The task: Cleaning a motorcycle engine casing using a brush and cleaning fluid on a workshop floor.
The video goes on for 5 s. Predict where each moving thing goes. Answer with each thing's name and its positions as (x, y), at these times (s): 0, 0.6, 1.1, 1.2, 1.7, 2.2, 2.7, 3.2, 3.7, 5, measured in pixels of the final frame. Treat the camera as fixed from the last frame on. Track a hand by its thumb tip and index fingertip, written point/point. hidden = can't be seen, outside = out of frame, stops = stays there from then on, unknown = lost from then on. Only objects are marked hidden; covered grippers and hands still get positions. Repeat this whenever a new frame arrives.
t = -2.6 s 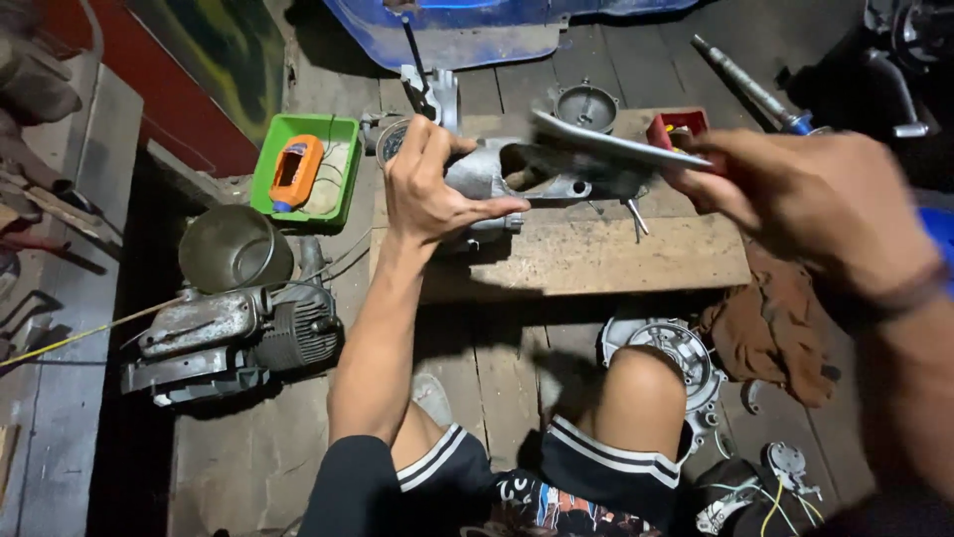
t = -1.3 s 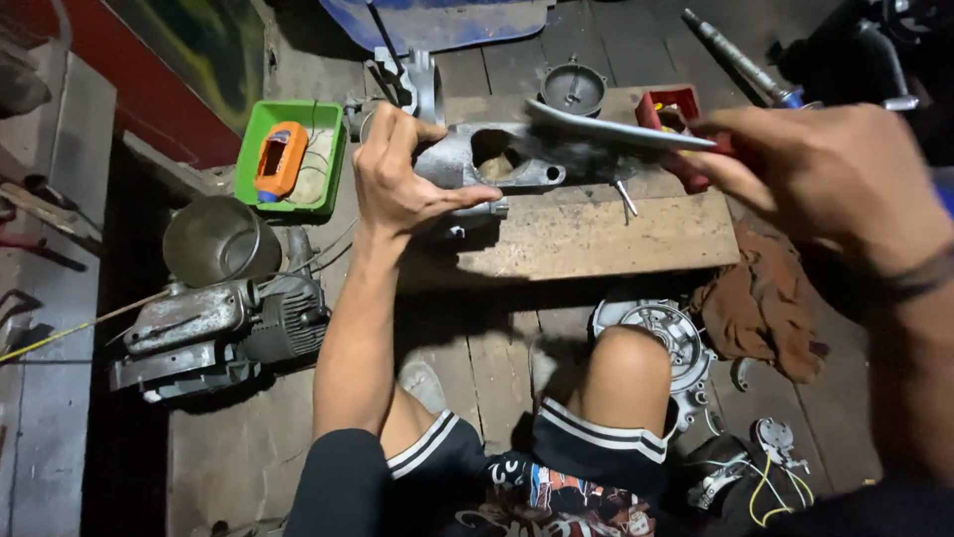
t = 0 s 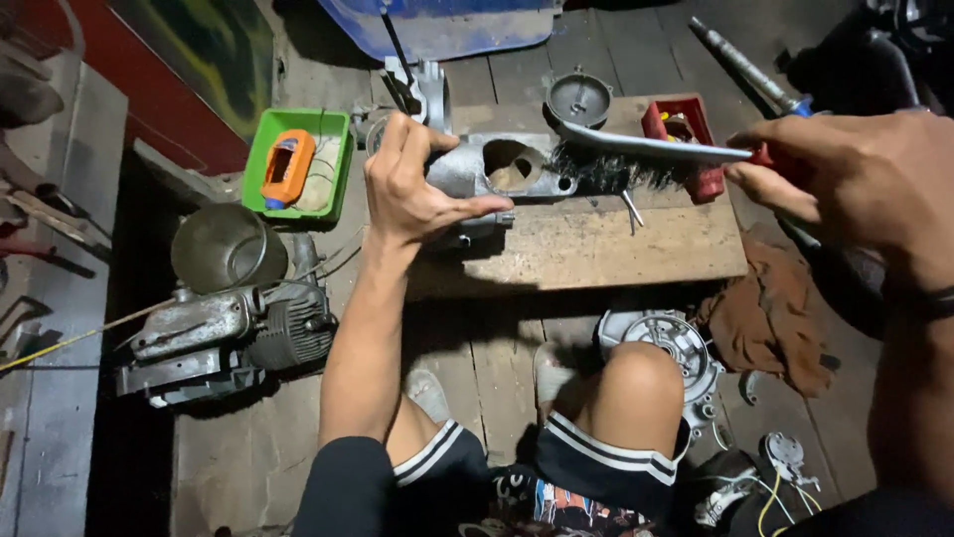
silver metal engine casing: (480, 167) (479, 165) (482, 164) (484, 163) (488, 163) (493, 161) (499, 165) (493, 168) (490, 171) (479, 157)
wire brush with red handle: (678, 151) (689, 146) (707, 152) (659, 146) (708, 154) (653, 143) (587, 138) (566, 130) (578, 134) (613, 130)
left hand: (515, 197)/(449, 147) (515, 196)/(446, 145) (518, 194)/(451, 145) (521, 192)/(454, 144) (526, 190)/(458, 145) (534, 194)/(439, 95) (528, 195)/(434, 97) (534, 195)/(416, 103) (531, 192)/(416, 102) (521, 185)/(418, 87)
right hand: (746, 163)/(754, 133) (751, 161)/(757, 134) (785, 160)/(781, 142) (709, 173)/(714, 131) (773, 174)/(779, 152) (693, 165)/(743, 165) (647, 142)/(683, 138) (626, 129)/(662, 136) (634, 132)/(674, 147) (657, 140)/(711, 133)

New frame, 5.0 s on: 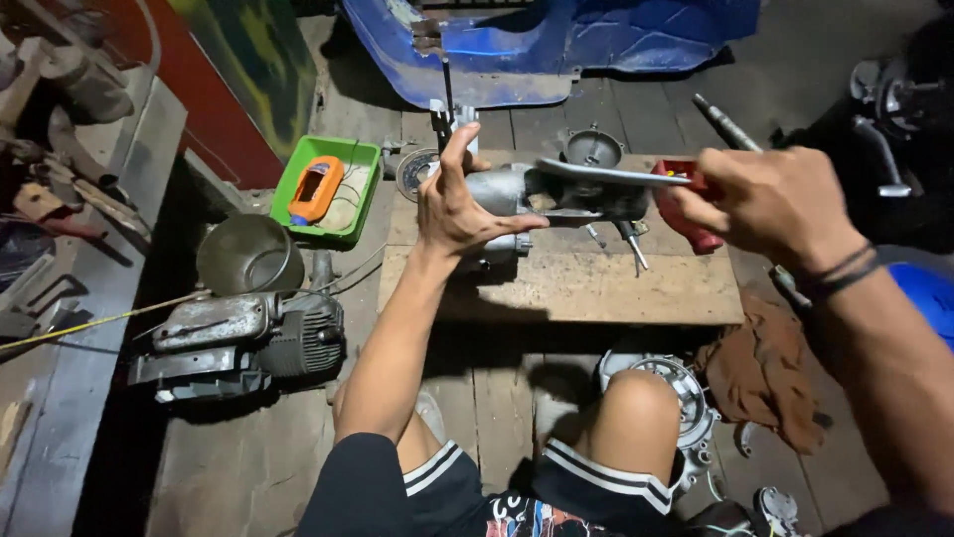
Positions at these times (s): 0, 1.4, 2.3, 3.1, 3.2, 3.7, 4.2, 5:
wire brush with red handle: (632, 178) (674, 194) (620, 175) (675, 187) (638, 179) (673, 185) (606, 172) (603, 173)
right hand: (672, 189)/(719, 186) (710, 212)/(753, 220) (668, 189)/(704, 198) (717, 204)/(766, 207) (668, 201)/(728, 206) (713, 205)/(761, 216) (651, 185)/(689, 192) (643, 192)/(682, 201)

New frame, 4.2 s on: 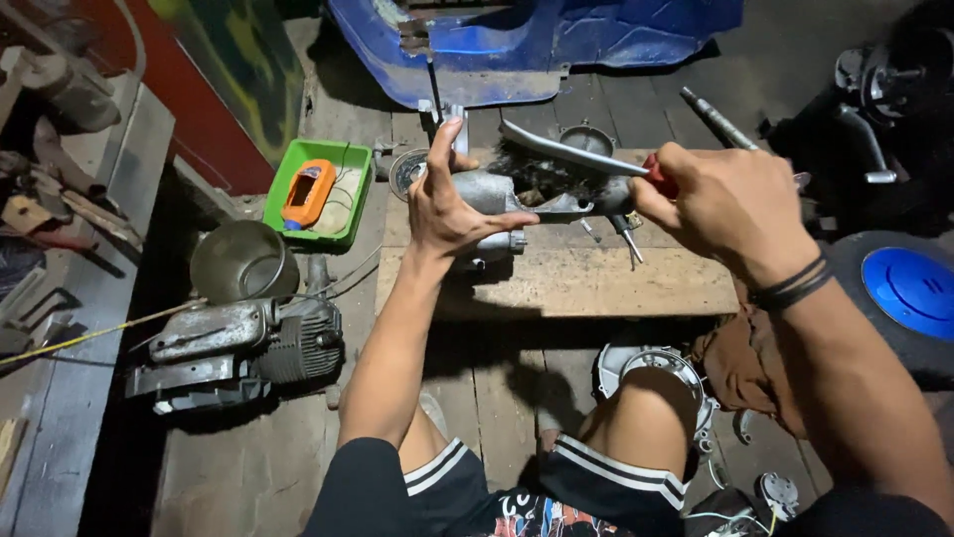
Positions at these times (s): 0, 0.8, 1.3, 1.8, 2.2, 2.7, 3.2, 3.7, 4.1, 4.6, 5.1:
wire brush with red handle: (596, 163) (593, 163) (663, 186) (610, 166) (652, 180) (707, 207) (629, 174) (590, 157) (574, 146) (617, 173) (679, 201)
left hand: (539, 217)/(453, 124) (536, 215)/(449, 121) (544, 213)/(489, 166) (542, 212)/(485, 170) stops
right hand: (641, 174)/(679, 180) (633, 181)/(672, 189) (689, 227)/(753, 222) (647, 189)/(700, 200) (683, 208)/(749, 208) (754, 236)/(804, 251) (666, 198)/(711, 208) (623, 178)/(671, 188) (610, 169)/(652, 184) (650, 200)/(701, 214) (709, 227)/(770, 240)

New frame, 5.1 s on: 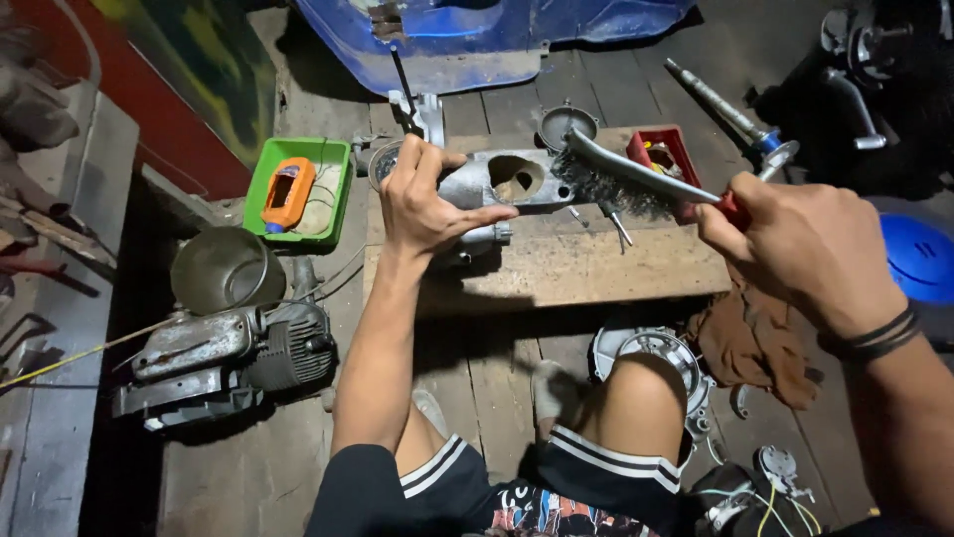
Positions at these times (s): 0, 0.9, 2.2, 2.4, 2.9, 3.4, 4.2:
silver metal engine casing: (483, 180) (478, 188) (484, 186) (485, 185) (475, 172) (475, 160) (463, 172)
wire brush with red handle: (666, 185) (777, 128) (638, 125) (647, 121) (645, 122) (642, 120) (639, 113)
left hand: (520, 204)/(456, 165) (514, 210)/(452, 173) (515, 210)/(458, 169) (520, 211)/(462, 168) (504, 192)/(449, 157) (513, 168)/(452, 147) (510, 183)/(441, 171)
right hand: (699, 210)/(762, 221) (737, 194)/(741, 196) (620, 178)/(612, 187) (627, 179)/(619, 187) (627, 180)/(625, 187) (620, 178)/(618, 183) (615, 172)/(615, 177)

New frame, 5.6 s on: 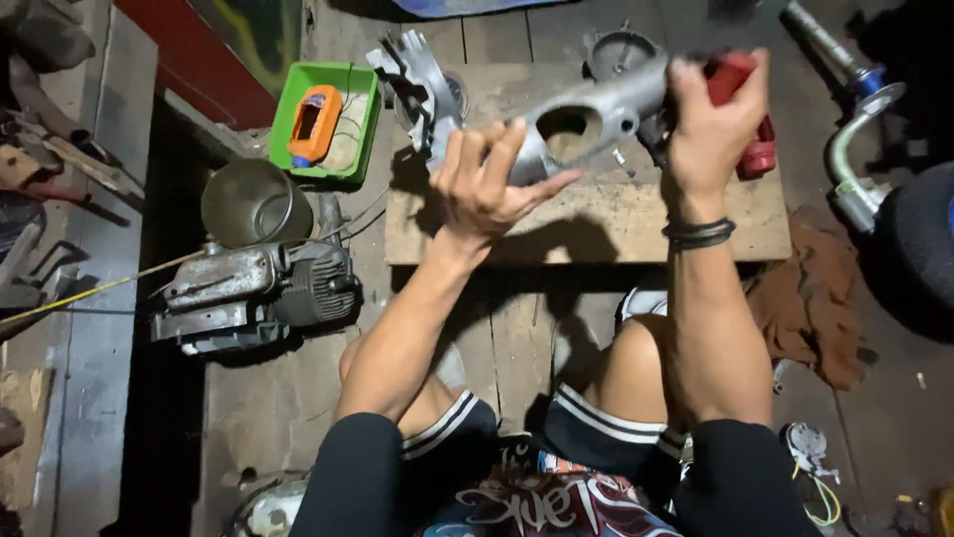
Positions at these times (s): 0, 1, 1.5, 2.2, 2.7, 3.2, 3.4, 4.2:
silver metal engine casing: (525, 149) (538, 121) (545, 124) (549, 130) (552, 129) (550, 121) (548, 124) (541, 123)
wire brush with red handle: (736, 52) (760, 37) (711, 197) (712, 81) (721, 71) (716, 57) (751, 146) (693, 33)
left hand: (580, 167)/(519, 120) (593, 139)/(529, 74) (589, 152)/(542, 87) (594, 155)/(547, 92) (598, 154)/(551, 90) (594, 151)/(548, 87) (593, 152)/(548, 86) (585, 149)/(542, 87)
right hand: (681, 66)/(709, 63) (687, 78)/(694, 56) (701, 252)/(720, 230) (716, 159)/(735, 119) (728, 151)/(750, 109) (728, 140)/(754, 102) (759, 217)/(780, 182) (710, 115)/(727, 75)

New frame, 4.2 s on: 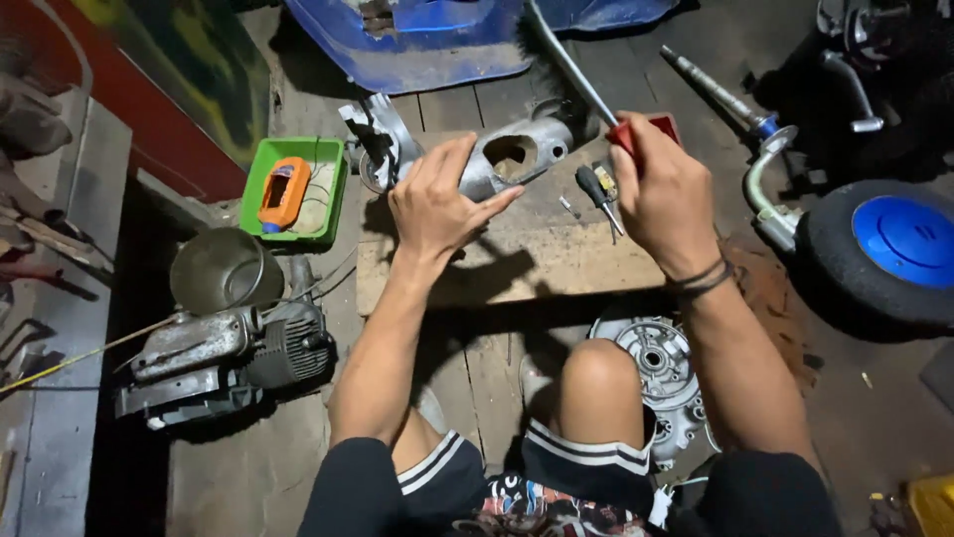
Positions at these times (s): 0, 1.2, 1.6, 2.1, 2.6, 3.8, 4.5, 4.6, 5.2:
silver metal engine casing: (479, 169) (474, 172) (472, 172) (475, 172) (477, 172) (478, 179) (485, 196) (488, 210) (473, 232)
wire brush with red handle: (586, 87) (629, 156) (597, 107) (582, 100) (592, 111) (649, 183) (747, 136) (681, 135) (639, 170)
left hand: (519, 186)/(475, 139) (516, 190)/(471, 139) (513, 188)/(471, 138) (516, 191)/(473, 140) (516, 191)/(475, 140) (516, 198)/(476, 147) (526, 216)/(481, 166) (531, 225)/(486, 179) (524, 266)/(475, 219)
right hand: (613, 149)/(620, 116) (647, 225)/(661, 192) (619, 173)/(627, 137) (605, 169)/(613, 134) (614, 175)/(622, 144) (657, 244)/(673, 212) (696, 192)/(695, 190) (631, 191)/(635, 186) (573, 202)/(587, 201)

